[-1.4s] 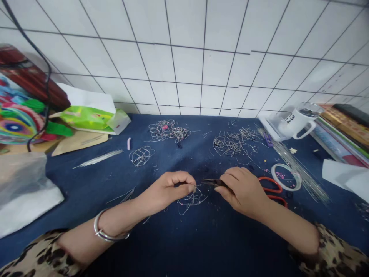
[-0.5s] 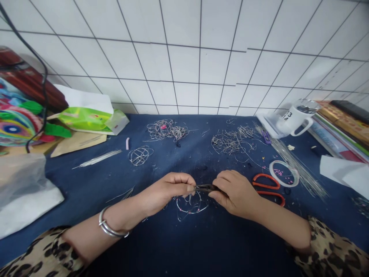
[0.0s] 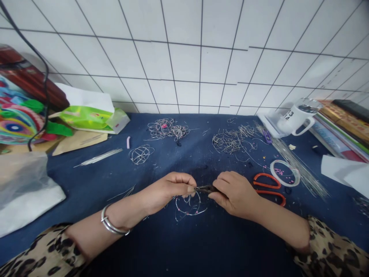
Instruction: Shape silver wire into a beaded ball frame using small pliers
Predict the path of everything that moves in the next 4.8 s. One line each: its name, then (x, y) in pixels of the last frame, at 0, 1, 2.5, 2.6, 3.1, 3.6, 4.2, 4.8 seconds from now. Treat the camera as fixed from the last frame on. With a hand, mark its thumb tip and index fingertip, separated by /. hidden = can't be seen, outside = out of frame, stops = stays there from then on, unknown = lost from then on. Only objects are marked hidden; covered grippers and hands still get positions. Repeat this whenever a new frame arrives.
beaded silver wire ball frame: (189, 202) (188, 202) (191, 195) (192, 195) (193, 194) (193, 195) (192, 194) (188, 191)
left hand: (194, 191)/(195, 194) (193, 192)/(194, 196) (194, 184)/(193, 191) (194, 184)/(194, 191) (193, 187)/(195, 190) (194, 185)/(196, 190) (195, 182)/(195, 188) (193, 175)/(192, 183)

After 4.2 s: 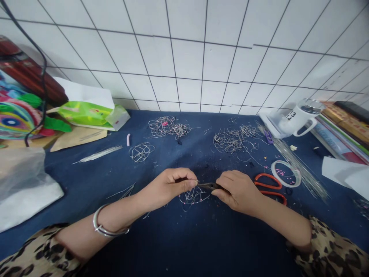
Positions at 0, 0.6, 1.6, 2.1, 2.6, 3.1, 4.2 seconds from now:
small pliers with yellow handles: (213, 186) (211, 190) (211, 194) (212, 187) (213, 186) (213, 193) (213, 187)
right hand: (214, 192)/(219, 188) (212, 197)/(216, 189) (215, 202)/(216, 188) (214, 193)/(218, 188) (216, 192)/(221, 188) (212, 197)/(217, 197) (213, 193)/(219, 191)

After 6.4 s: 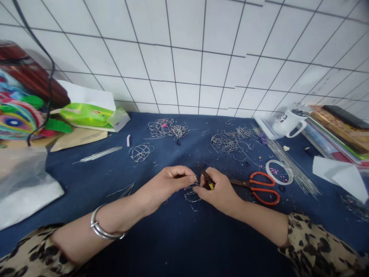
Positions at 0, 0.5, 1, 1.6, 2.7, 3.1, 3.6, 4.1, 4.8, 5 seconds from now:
beaded silver wire ball frame: (193, 194) (193, 194) (196, 196) (194, 196) (197, 195) (197, 196) (198, 200) (198, 201) (199, 199) (198, 197)

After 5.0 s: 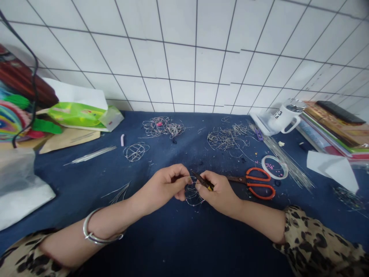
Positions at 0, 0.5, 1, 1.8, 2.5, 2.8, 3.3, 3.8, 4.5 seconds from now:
left hand: (190, 179)/(190, 183) (184, 182)/(187, 187) (194, 177)/(191, 176) (184, 181)/(188, 185) (183, 179)/(185, 184) (184, 182)/(185, 189) (185, 183)/(184, 190) (184, 182)/(185, 188) (182, 181)/(185, 186)

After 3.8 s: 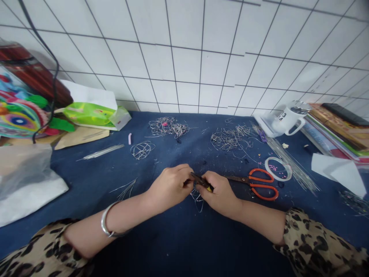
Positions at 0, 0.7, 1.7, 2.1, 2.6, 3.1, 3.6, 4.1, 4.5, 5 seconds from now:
small pliers with yellow handles: (202, 182) (205, 180) (209, 176) (206, 178) (205, 179) (207, 177) (212, 176) stops
beaded silver wire ball frame: (197, 195) (197, 195) (195, 188) stops
left hand: (189, 179)/(189, 185) (187, 178)/(189, 183) (191, 173)/(193, 175) (192, 176)/(194, 175) (194, 176)/(196, 176) (193, 175)/(195, 175) (190, 173)/(192, 174) (191, 175)/(193, 177) stops
right hand: (200, 186)/(202, 186) (201, 184)/(202, 185) (202, 182)/(203, 183) (199, 184)/(201, 184) (200, 184)/(201, 185) (202, 184)/(202, 184) (214, 182)/(217, 180) stops

